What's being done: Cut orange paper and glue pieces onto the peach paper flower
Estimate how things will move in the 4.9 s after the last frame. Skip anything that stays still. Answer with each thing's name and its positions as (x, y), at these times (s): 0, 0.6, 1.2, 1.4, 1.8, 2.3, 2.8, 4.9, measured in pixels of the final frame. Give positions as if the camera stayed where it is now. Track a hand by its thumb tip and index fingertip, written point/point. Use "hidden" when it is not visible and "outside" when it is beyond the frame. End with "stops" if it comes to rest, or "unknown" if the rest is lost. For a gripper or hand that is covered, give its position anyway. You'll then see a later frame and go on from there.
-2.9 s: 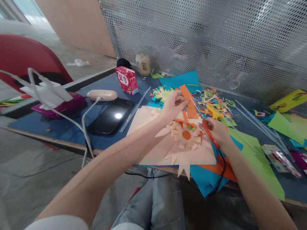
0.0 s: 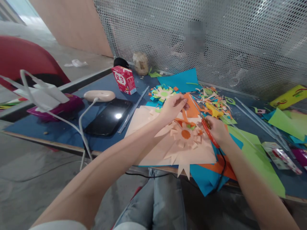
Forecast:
left hand: (187, 100)/(185, 104) (189, 102)/(188, 105) (187, 102)/(187, 106) (189, 104)/(188, 107) (187, 105)/(187, 110) (175, 103)/(176, 104) (187, 114)/(186, 102) (187, 102)/(188, 78)
right hand: (197, 123)/(207, 127) (197, 123)/(207, 127) (197, 123)/(207, 128) (198, 123)/(205, 127) (200, 122)/(204, 127) (202, 123)/(207, 126) (203, 118)/(207, 119) (206, 115)/(209, 115)

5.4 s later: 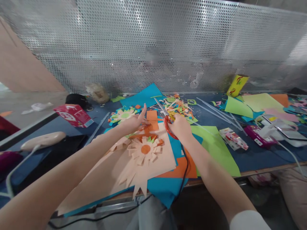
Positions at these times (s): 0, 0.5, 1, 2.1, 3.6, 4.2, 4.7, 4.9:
red and yellow scissors: (167, 118) (167, 119) (164, 127) (164, 130) stops
left hand: (147, 125)/(145, 105) (145, 123)/(152, 107) (146, 111)/(143, 90) (134, 120)/(147, 115) (130, 118)/(143, 111) unknown
right hand: (165, 119)/(172, 120) (164, 120)/(171, 121) (164, 128)/(169, 128) (165, 132)/(170, 129) stops

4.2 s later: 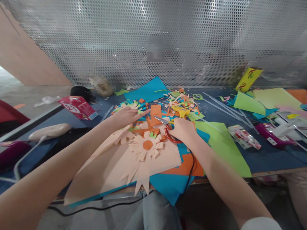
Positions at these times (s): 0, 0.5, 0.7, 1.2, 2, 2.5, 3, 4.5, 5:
right hand: (170, 129)/(174, 126) (170, 129)/(174, 126) (170, 129)/(174, 126) (171, 129)/(174, 126) (170, 129)/(175, 126) (167, 129)/(171, 127) (176, 115)/(181, 113) (180, 117)/(186, 111) (181, 116)/(187, 111)

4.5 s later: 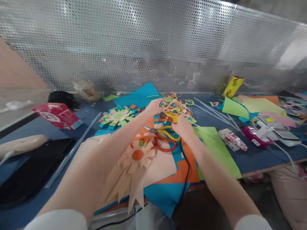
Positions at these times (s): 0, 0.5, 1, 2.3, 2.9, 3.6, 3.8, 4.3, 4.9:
narrow orange paper strip: hidden hidden (134, 122) (131, 115) (116, 110) (118, 111) (118, 112) (117, 112) (115, 111)
yellow hot glue gun: (174, 117) (173, 117) (167, 117) (167, 100) (148, 117) (146, 122) stops
right hand: (173, 123)/(179, 116) (174, 122)/(180, 117) (164, 124)/(166, 122) (165, 110)/(171, 107) (153, 125)/(157, 119) (153, 130)/(157, 125) stops

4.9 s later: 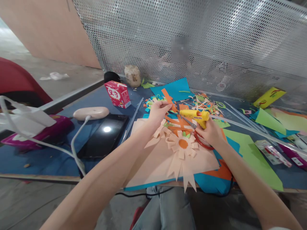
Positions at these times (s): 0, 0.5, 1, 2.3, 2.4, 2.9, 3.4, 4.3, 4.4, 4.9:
narrow orange paper strip: (169, 100) (169, 103) (167, 102) (170, 104) (170, 104) (171, 105) (172, 105) stops
yellow hot glue gun: (197, 116) (198, 115) (196, 115) (202, 118) stops
left hand: (173, 104)/(170, 105) (174, 106)/(170, 106) (174, 106)/(170, 106) (173, 107)/(171, 106) (173, 107)/(171, 106) (173, 108)/(173, 108) (174, 108)/(173, 108) (174, 108)/(171, 108) (174, 108)/(171, 108) (177, 110)/(174, 110)
right hand: (197, 126)/(199, 123) (198, 125)/(200, 124) (197, 125)/(199, 121) (194, 128)/(198, 129) (188, 135)/(195, 136) (201, 132)/(194, 125) (204, 132)/(192, 115) (203, 131)/(195, 112) (202, 128)/(196, 115) (218, 107)/(209, 126)

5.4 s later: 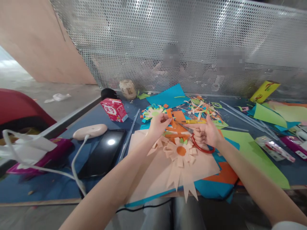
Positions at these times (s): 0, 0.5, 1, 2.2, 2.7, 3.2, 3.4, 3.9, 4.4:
peach paper flower with ribbon tails: (181, 151) (181, 151) (181, 151) (181, 151) (181, 151) (183, 154) (185, 154) (187, 150) (183, 144)
left hand: (173, 119)/(170, 120) (172, 119)/(169, 120) (172, 120)/(169, 120) (171, 120)/(170, 119) (177, 124)/(175, 123) (175, 121)/(173, 120) (176, 121)/(173, 120) (175, 121)/(173, 120) (168, 117)/(167, 117)
right hand: (204, 113)/(183, 126) (200, 116)/(184, 127) (197, 134)/(188, 123) (188, 144)/(190, 142) (189, 142)/(185, 139) (188, 141)/(186, 133) (188, 145)/(183, 135) (190, 139)/(186, 126) (190, 138)/(187, 125)

